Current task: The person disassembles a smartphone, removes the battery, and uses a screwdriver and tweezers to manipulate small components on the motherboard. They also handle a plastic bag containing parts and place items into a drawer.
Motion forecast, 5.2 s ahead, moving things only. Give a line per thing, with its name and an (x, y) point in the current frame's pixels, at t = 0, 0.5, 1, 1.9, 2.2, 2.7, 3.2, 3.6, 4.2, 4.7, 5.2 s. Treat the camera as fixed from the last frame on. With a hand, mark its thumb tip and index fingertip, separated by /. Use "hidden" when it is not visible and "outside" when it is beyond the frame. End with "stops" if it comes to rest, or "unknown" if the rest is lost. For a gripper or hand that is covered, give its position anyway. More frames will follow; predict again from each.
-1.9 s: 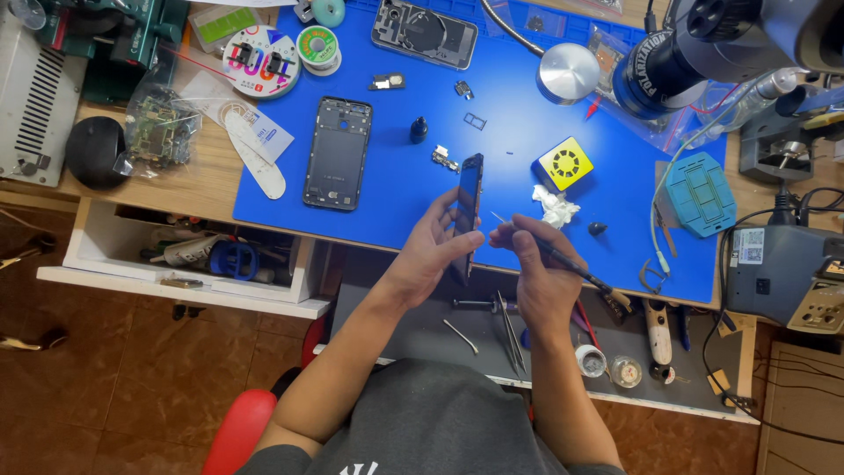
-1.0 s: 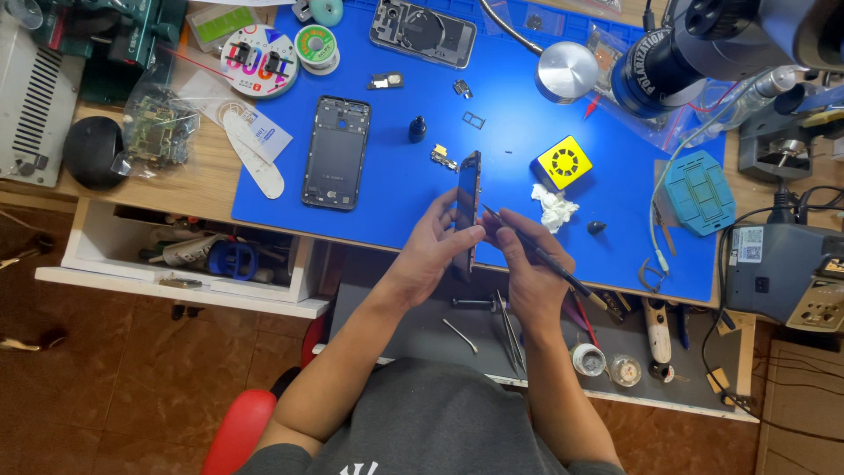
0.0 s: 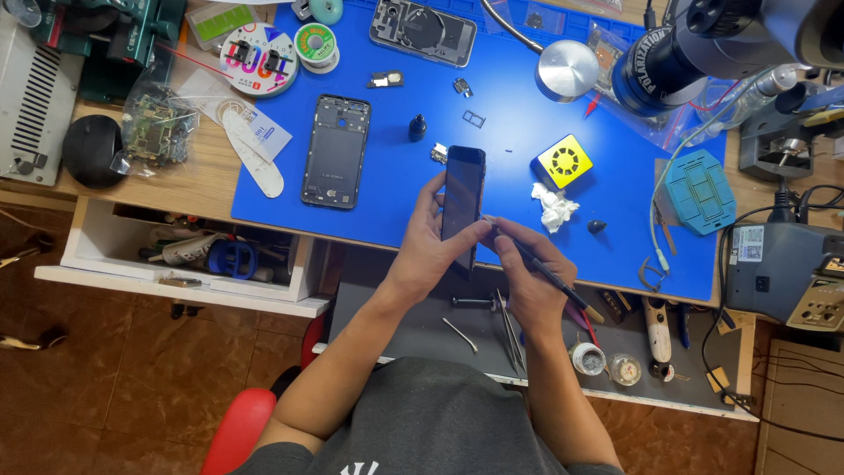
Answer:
long black precision knife: (542, 269) (542, 269) (538, 272) (537, 272) (534, 275) (533, 273) (533, 273) (527, 273) (521, 270) (556, 258) (566, 239)
left hand: (487, 227)/(450, 171) (487, 227)/(447, 170) (485, 225)/(445, 168) (485, 226)/(447, 167) (483, 224)/(447, 170) (479, 225)/(454, 178) (478, 225)/(459, 181) (477, 223)/(458, 182) (478, 219)/(464, 184) (481, 232)/(464, 186) (479, 231)/(476, 194)
right hand: (499, 237)/(502, 221) (497, 237)/(500, 222) (495, 237)/(497, 223) (492, 236)/(493, 225) (492, 237)/(494, 223) (491, 234)/(494, 221) (490, 233)/(493, 220) (486, 234)/(490, 220) (483, 231)/(487, 217) (490, 225)/(493, 214) (506, 218)/(497, 210)

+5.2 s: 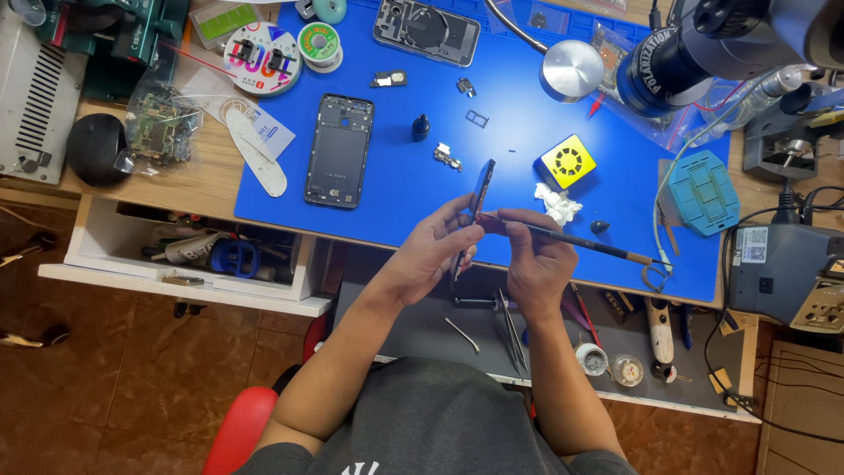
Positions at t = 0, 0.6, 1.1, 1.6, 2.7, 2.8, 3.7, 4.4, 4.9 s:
black smartphone without back cover: (472, 218) (473, 216) (472, 215) (472, 215) (464, 198) (464, 197) (461, 207) stops
long black precision knife: (570, 239) (566, 239) (557, 239) (557, 238) (533, 250) (534, 250) (546, 279) (529, 276) (527, 276)
left hand: (482, 230)/(479, 194) (482, 227)/(482, 191) (483, 227)/(479, 192) (487, 233)/(472, 190) (486, 237)/(437, 158) (485, 238)/(435, 157) (477, 232)/(454, 180) (479, 233)/(461, 182) (480, 230)/(463, 181)
right hand: (509, 218)/(501, 210) (508, 220)/(500, 211) (510, 221)/(499, 208) (516, 217)/(503, 208) (485, 217)/(487, 210) (488, 215)/(489, 210) (513, 234)/(509, 207) (484, 242)/(488, 222) (484, 240)/(489, 221)

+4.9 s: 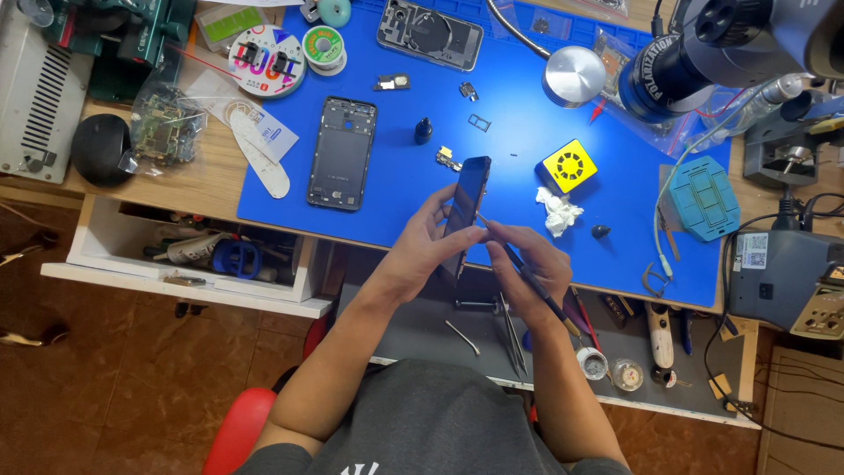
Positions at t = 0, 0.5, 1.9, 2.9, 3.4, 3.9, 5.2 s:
black smartphone without back cover: (466, 214) (458, 217) (459, 203) (463, 209) (473, 221) (463, 225) (445, 208)
long black precision knife: (530, 280) (578, 282) hidden hidden hidden hidden (556, 250)
left hand: (483, 233)/(466, 184) (468, 216)/(461, 185) (491, 230)/(444, 168) (493, 248)/(450, 175) (489, 259)/(470, 188) (481, 225)/(472, 191) (452, 197)/(444, 174)
right hand: (487, 243)/(492, 224) (573, 248)/(523, 239) (489, 207)/(487, 202) (495, 207)/(497, 203) (489, 210)/(499, 195) (473, 219)/(488, 204) (457, 341)/(468, 338)

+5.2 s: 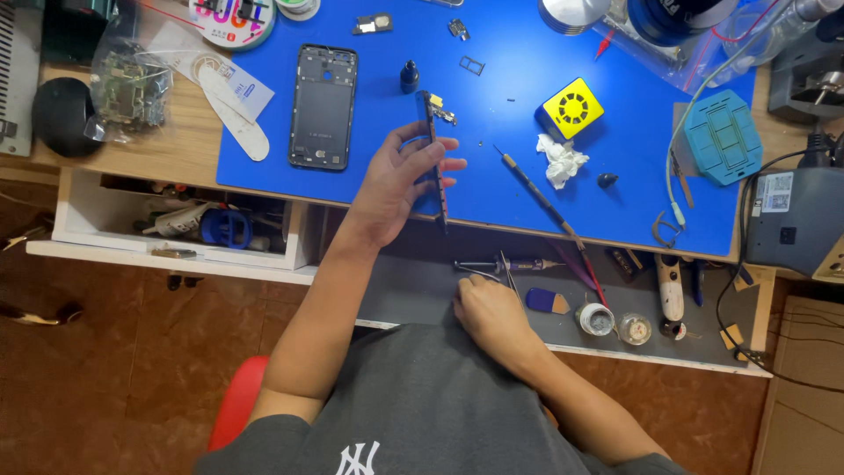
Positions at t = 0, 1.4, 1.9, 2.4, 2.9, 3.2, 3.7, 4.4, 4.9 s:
black smartphone without back cover: (435, 161) (441, 186) (443, 185) (461, 229) (450, 234) (442, 231) (423, 225) (427, 216) (430, 219)
white cotton swab: (477, 272) (464, 280) (506, 227) (700, 148) (612, 162) (563, 170) (488, 181) (497, 178) (494, 177)
small clear plastic container: hidden hidden hidden hidden (753, 66) (681, 192) (458, 179) (448, 164) (438, 163)
left hand: (441, 147)/(433, 124) (448, 175)/(441, 143) (447, 176)/(442, 143) (469, 218)/(461, 182) (457, 223)/(450, 186) (450, 224)/(440, 180) (410, 222)/(452, 171) (442, 256)/(443, 171) (446, 261)/(443, 178)
right hand: (458, 303)/(469, 300) (467, 284)/(479, 286) (509, 244)/(504, 221) (706, 165)/(713, 162) (722, 62)/(746, 64) (641, 178)/(665, 180) (458, 193)/(473, 160) (497, 182)/(496, 173) (499, 178)/(495, 172)

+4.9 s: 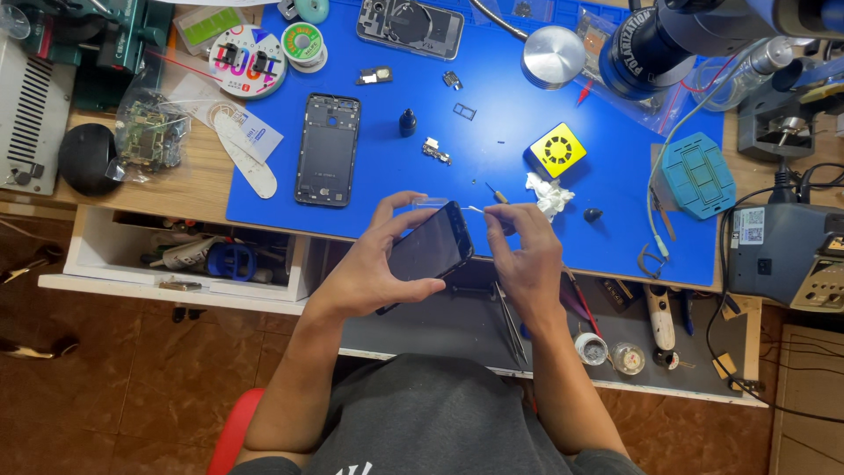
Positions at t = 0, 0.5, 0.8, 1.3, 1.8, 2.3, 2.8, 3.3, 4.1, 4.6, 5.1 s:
black smartphone without back cover: (426, 253) (429, 253) (431, 253) (419, 257) (428, 249) (433, 245) (436, 255) (440, 257) stops
white cotton swab: (485, 214) (484, 213) (484, 213) (486, 219) (593, 235) (501, 248) (463, 253) stops
small clear plastic container: (433, 203) (432, 202) (433, 204) (459, 222) (572, 233) stops
left hand: (441, 294)/(438, 216) (445, 294)/(442, 214) (446, 298)/(442, 215) (412, 263)/(447, 217) (431, 238)/(438, 204) (443, 227)/(434, 205) (441, 237)/(445, 215) (450, 244)/(448, 215) stops
right hand: (489, 215)/(486, 210) (487, 215)/(485, 210) (488, 216)/(483, 210) (475, 229)/(473, 205) (560, 229)/(580, 219) (498, 251)/(508, 236) (471, 253)/(467, 248) (464, 256)/(457, 251) stops

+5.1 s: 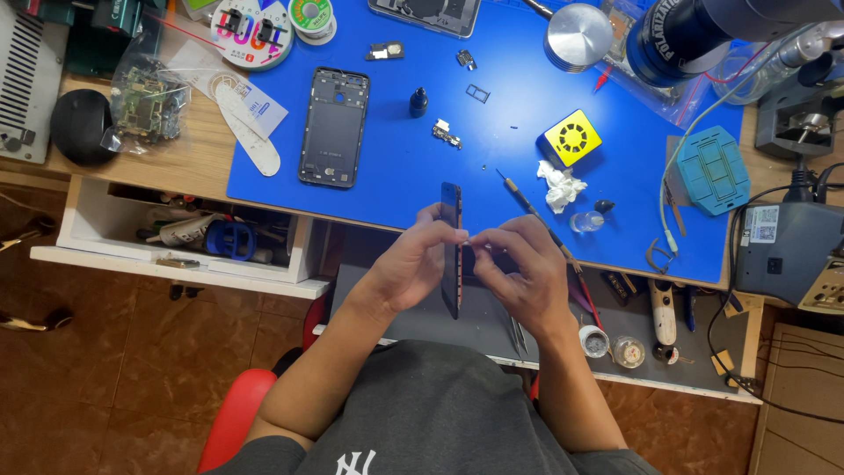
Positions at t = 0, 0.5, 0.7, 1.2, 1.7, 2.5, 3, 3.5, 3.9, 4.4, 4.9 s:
black smartphone without back cover: (451, 249) (451, 243) (450, 239) (453, 244) (458, 244) (462, 245) (462, 246) (457, 246) (460, 240) (461, 235) (463, 241)
white cotton swab: (473, 243) (476, 245) (482, 238) (505, 229) (505, 211) (490, 244) (488, 242) (486, 241) (488, 236) (490, 233) (497, 238)
left hand: (468, 235)/(455, 206) (476, 233)/(452, 199) (483, 232)/(449, 194) (470, 229)/(449, 198) (475, 236)/(459, 194) (482, 267)/(461, 197) (483, 267)/(460, 199) (484, 261)/(455, 197) (477, 244)/(471, 202) (477, 239)/(476, 207) (487, 242)/(478, 200)
right hand: (482, 241)/(476, 240) (483, 240)/(479, 241) (485, 237)/(481, 234) (514, 234)/(506, 226) (493, 228)/(487, 218) (495, 244)/(497, 235) (493, 240)/(491, 234) (490, 241)/(489, 232) (491, 237)/(489, 231) (493, 238)/(488, 232) (500, 241)/(496, 235)

